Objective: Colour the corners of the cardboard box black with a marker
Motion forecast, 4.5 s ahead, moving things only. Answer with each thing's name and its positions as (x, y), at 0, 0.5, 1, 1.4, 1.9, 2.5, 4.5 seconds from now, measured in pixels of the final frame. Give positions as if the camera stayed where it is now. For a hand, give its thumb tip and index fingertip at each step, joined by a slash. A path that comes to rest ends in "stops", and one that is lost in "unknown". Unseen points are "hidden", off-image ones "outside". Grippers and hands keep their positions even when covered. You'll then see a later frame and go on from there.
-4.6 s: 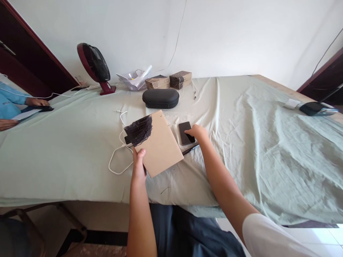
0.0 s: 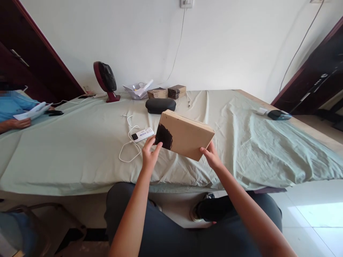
cardboard box with black-coloured corner: (184, 135) (188, 136) (185, 138) (185, 141) (184, 144) (186, 143) (185, 140)
left hand: (161, 142)/(160, 137) (168, 149)/(166, 148) (161, 146)/(164, 151) (158, 147)/(162, 147) (165, 152)/(167, 146) (168, 156)/(167, 144) (164, 153)/(159, 142)
right hand: (200, 147)/(201, 132) (206, 146)/(203, 135) (213, 144)/(207, 133) (209, 145)/(208, 132) (202, 144)/(201, 134) (209, 141)/(200, 142) (206, 144)/(203, 135)

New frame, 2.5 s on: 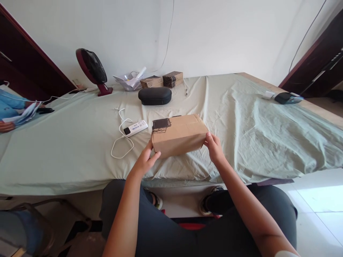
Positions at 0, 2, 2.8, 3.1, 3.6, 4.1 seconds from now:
cardboard box with black-coloured corner: (180, 136) (179, 132) (177, 136) (180, 136) (173, 135) (169, 141)
left hand: (160, 151)/(159, 137) (156, 147)/(151, 136) (156, 146)/(153, 136) (159, 150)/(154, 136) (150, 150)/(148, 132) (143, 144)/(141, 134)
right hand: (206, 132)/(197, 133) (203, 135)/(200, 125) (203, 141)/(206, 129) (204, 134)/(199, 127) (198, 138)/(199, 126) (191, 146)/(201, 139)

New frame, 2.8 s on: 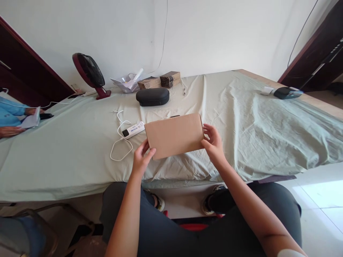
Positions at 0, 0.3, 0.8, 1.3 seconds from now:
cardboard box with black-coloured corner: (175, 136) (177, 136) (171, 135) (166, 141)
left hand: (154, 147)/(151, 137) (157, 151)/(152, 137) (148, 151)/(145, 134) (140, 146)/(138, 135)
right hand: (201, 140)/(203, 127) (202, 132)/(197, 126) (195, 137)/(197, 125) (189, 145)/(199, 138)

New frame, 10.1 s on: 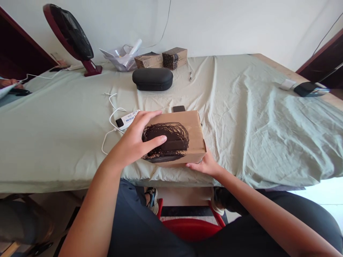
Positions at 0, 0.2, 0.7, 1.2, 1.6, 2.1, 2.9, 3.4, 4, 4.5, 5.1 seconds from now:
cardboard box with black-coloured corner: (173, 138) (172, 137) (169, 137) (166, 136) (166, 135) (165, 135) (141, 127) (147, 127) (152, 128) (153, 129) (173, 137)
black marker pen: hidden hidden (199, 125) (199, 125) (199, 125) (199, 125) (192, 133) (192, 130) (193, 133) (210, 140) (201, 132)
black marker cap: hidden hidden hidden hidden hidden hidden (185, 132) (186, 126) (188, 130) (193, 135) (193, 135)
left hand: (166, 136)/(163, 113) (164, 133)/(163, 113) (148, 136)/(146, 105) (144, 137)/(146, 107) (147, 135)/(150, 108) (150, 138)/(150, 109) (126, 125)/(122, 102) (132, 124)/(126, 102) (137, 122)/(132, 104) (137, 121)/(131, 104) (167, 130)/(142, 98)

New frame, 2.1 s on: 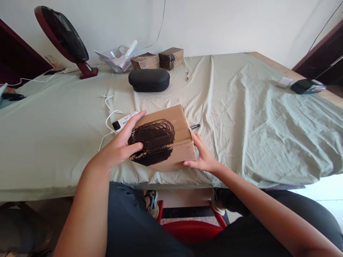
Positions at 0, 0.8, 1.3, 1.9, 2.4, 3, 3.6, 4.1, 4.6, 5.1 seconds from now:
cardboard box with black-coloured corner: (162, 138) (138, 129) (143, 129) (148, 131) (150, 132) (170, 139) (180, 143) (174, 140) (168, 138) (162, 143)
black marker pen: (195, 126) (190, 133) (190, 131) (191, 134) (208, 141) (198, 133) (230, 147) (221, 178) (213, 188) (232, 161)
black marker cap: hidden (183, 133) (184, 127) (186, 131) (191, 136) stops
left hand: (146, 142)/(145, 111) (121, 129)/(116, 105) (127, 127)/(120, 105) (132, 126)/(127, 106) (132, 124)/(126, 106) (163, 133)/(137, 100) (187, 148)/(152, 104) (190, 147)/(143, 104) (193, 148)/(152, 111) (191, 151)/(162, 112)
right hand: (183, 166)/(187, 129) (194, 135)/(189, 133) (189, 132)/(186, 130) (188, 134)/(187, 137) (202, 136)/(192, 134) (185, 130)/(195, 128) (209, 136)/(208, 136) (197, 160)/(196, 162) (189, 163)/(185, 163) (200, 150)/(203, 149)

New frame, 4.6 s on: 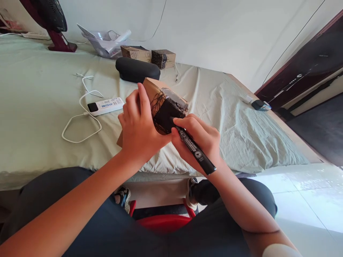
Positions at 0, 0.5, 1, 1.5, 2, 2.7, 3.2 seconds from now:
cardboard box with black-coloured corner: (155, 114) (149, 119) (155, 115) (161, 118) (158, 117) stops
black marker pen: (195, 148) (210, 128) (220, 112) (200, 138) (197, 156) (222, 117) (204, 141)
left hand: (178, 127)/(144, 84) (175, 131)/(154, 85) (171, 130)/(148, 79) (171, 125)/(138, 80) (179, 128)/(153, 84) (176, 137)/(158, 83) (175, 127)/(146, 80)
right hand: (175, 130)/(172, 129) (186, 117)/(188, 118) (205, 104)/(203, 111) (185, 127)/(184, 130) (176, 135)/(174, 135) (203, 110)/(206, 119) (188, 128)/(188, 131)

